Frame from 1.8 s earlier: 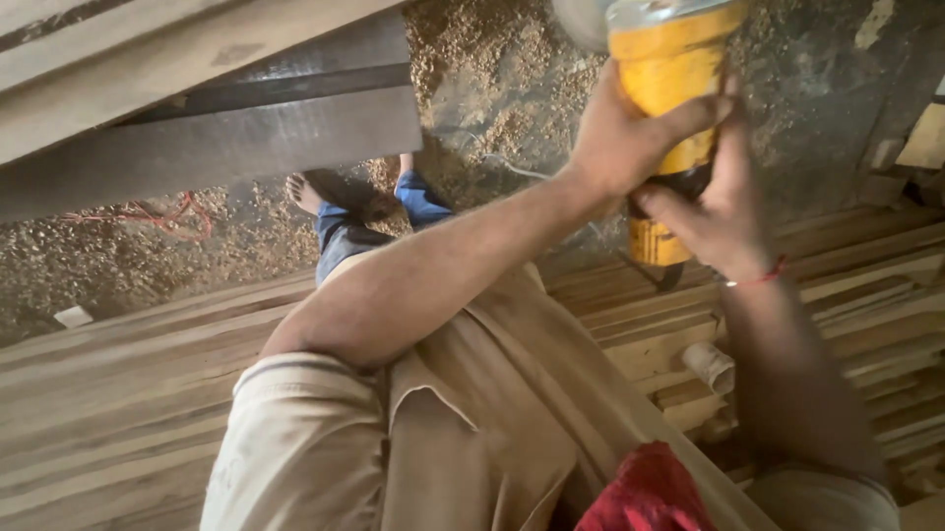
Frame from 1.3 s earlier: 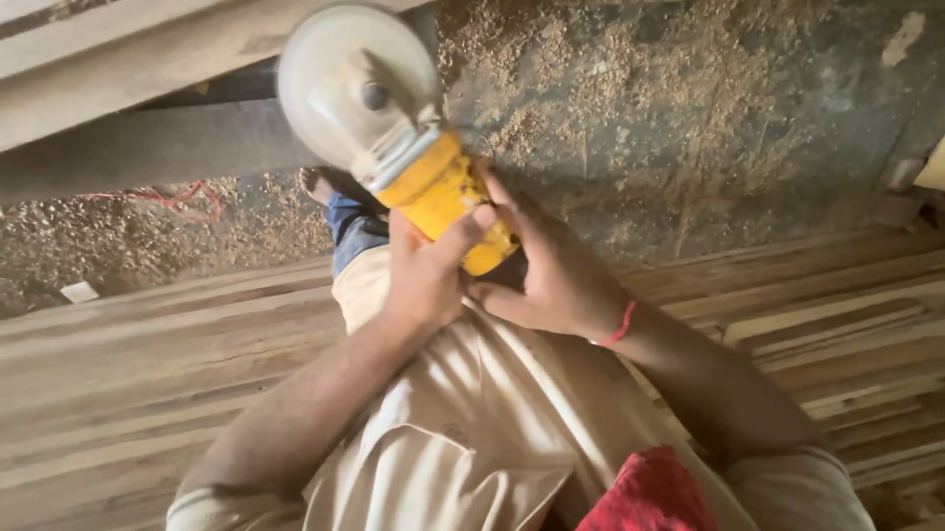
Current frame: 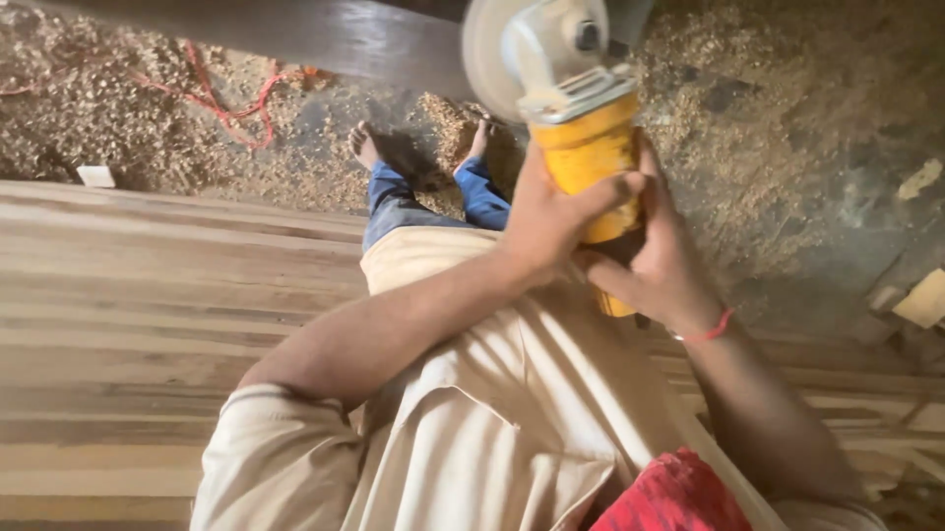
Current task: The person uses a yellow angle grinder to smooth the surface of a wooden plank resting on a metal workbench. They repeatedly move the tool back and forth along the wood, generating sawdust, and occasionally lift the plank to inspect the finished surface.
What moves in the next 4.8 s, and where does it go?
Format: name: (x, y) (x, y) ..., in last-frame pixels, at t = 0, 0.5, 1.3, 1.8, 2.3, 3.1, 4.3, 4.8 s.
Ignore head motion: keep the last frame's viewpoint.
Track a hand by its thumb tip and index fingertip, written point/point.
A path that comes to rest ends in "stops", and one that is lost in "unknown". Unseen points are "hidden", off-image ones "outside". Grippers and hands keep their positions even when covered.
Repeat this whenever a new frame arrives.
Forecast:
yellow angle grinder: (586, 145) (285, 164) (223, 188) (461, 173) (603, 183) (810, 207) (381, 222) (55, 257)
left hand: (631, 183)/(609, 127) (330, 197)/(318, 143) (283, 219)/(275, 166) (509, 213)/(489, 157) (651, 222)/(628, 169) (854, 243)/(810, 190) (423, 261)/(401, 197) (120, 289)/(117, 226)
right hand: (570, 254)/(631, 125) (360, 279)/(325, 127) (288, 282)/(266, 158) (479, 269)/(516, 149) (603, 269)/(657, 163) (799, 272)/(858, 201) (413, 304)/(421, 197) (207, 335)/(82, 234)

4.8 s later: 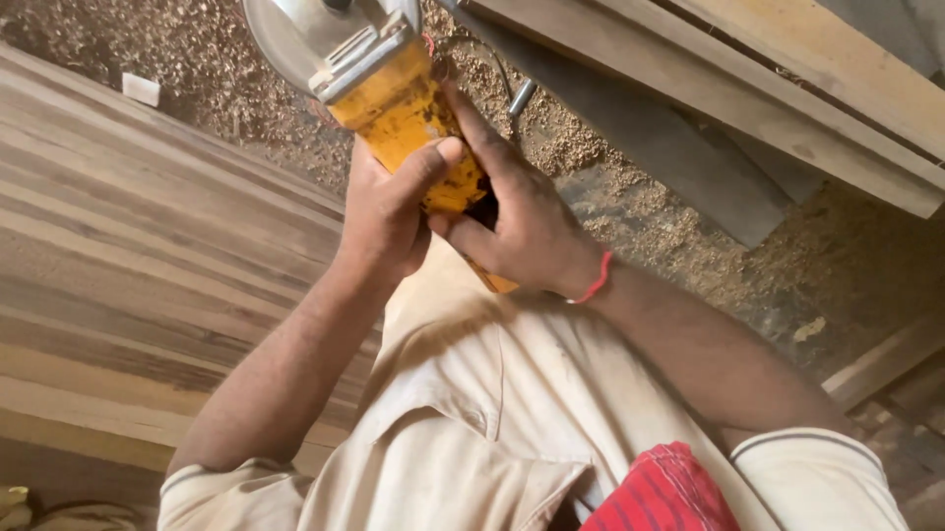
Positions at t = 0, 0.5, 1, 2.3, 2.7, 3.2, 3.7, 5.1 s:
yellow angle grinder: (391, 106) (521, 114) (660, 161) (928, 293) (912, 274) (671, 173) (409, 93) (903, 250)
left hand: (447, 154)/(432, 102) (575, 160)/(562, 118) (705, 200)/(684, 157) outside/(914, 283) (943, 310)/(906, 265) (709, 212)/(686, 161) (460, 133)/(450, 88) (904, 317)/(900, 284)
right hand: (441, 229)/(458, 93) (537, 239)/(590, 109) (647, 262)/(728, 152) (867, 337)/outside (850, 333)/outside (647, 271)/(729, 170) (452, 224)/(479, 82) (854, 346)/(902, 295)

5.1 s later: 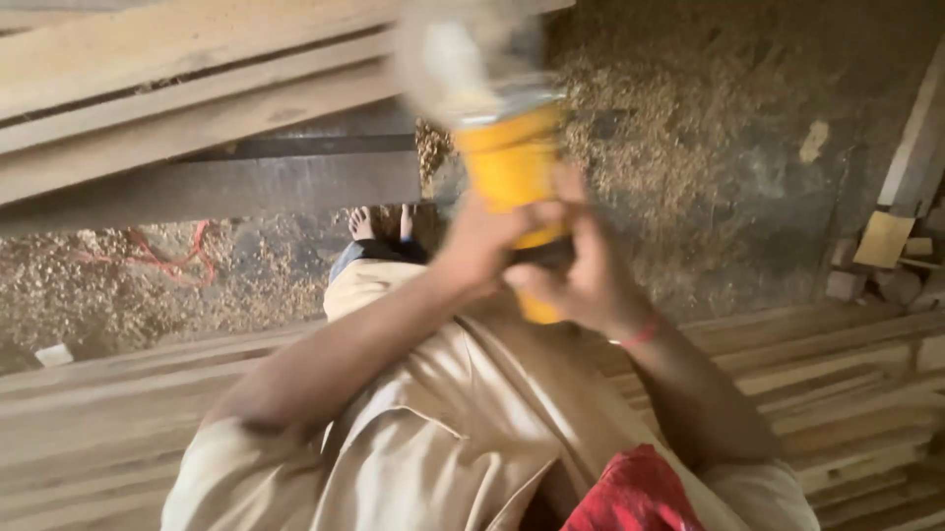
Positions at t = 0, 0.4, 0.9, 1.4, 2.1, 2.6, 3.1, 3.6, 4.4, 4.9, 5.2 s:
yellow angle grinder: (506, 152) outside (40, 528) outside outside outside outside outside stops
notched wooden plank: (207, 96) (207, 96) (35, 156) outside outside outside outside outside outside outside outside
left hand: (549, 214)/(556, 173) (36, 354)/(13, 290) (76, 510)/(60, 477) outside/(53, 520) outside outside/(29, 524) outside/(28, 523) outside/(41, 503) stops
right hand: (522, 270)/(536, 193) outside (360, 187)/(372, 135) (105, 301)/(158, 290) outside outside outside outside outside outside outside

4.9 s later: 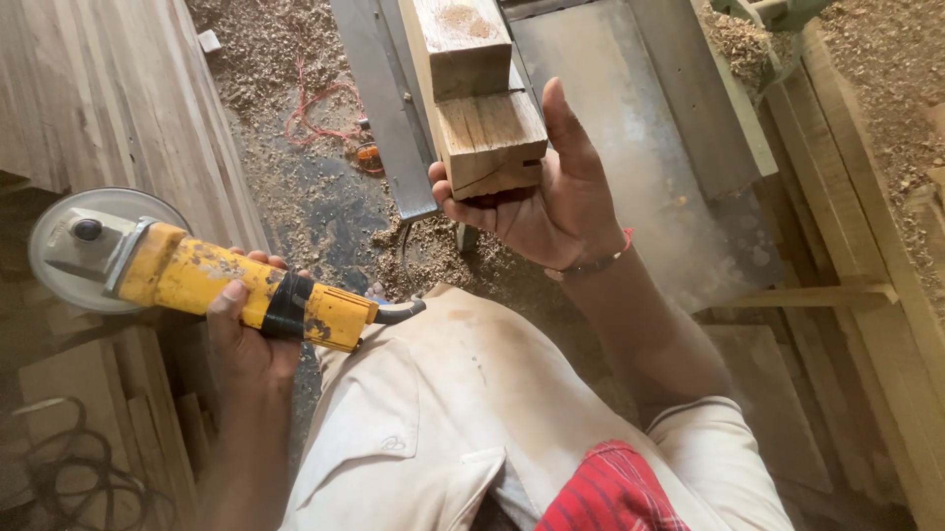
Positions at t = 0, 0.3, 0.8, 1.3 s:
yellow angle grinder: (199, 277) (197, 277) (217, 270) (340, 243)
notched wooden plank: (471, 86) (473, 92) (479, 160) (509, 214)
left hand: (242, 285)/(235, 252) (244, 288)/(235, 256) (261, 285)/(254, 247) (373, 284)/(382, 242)
right hand: (569, 86)/(454, 128) (565, 130)/(467, 157) (536, 297)/(554, 278) (552, 348)/(588, 302)

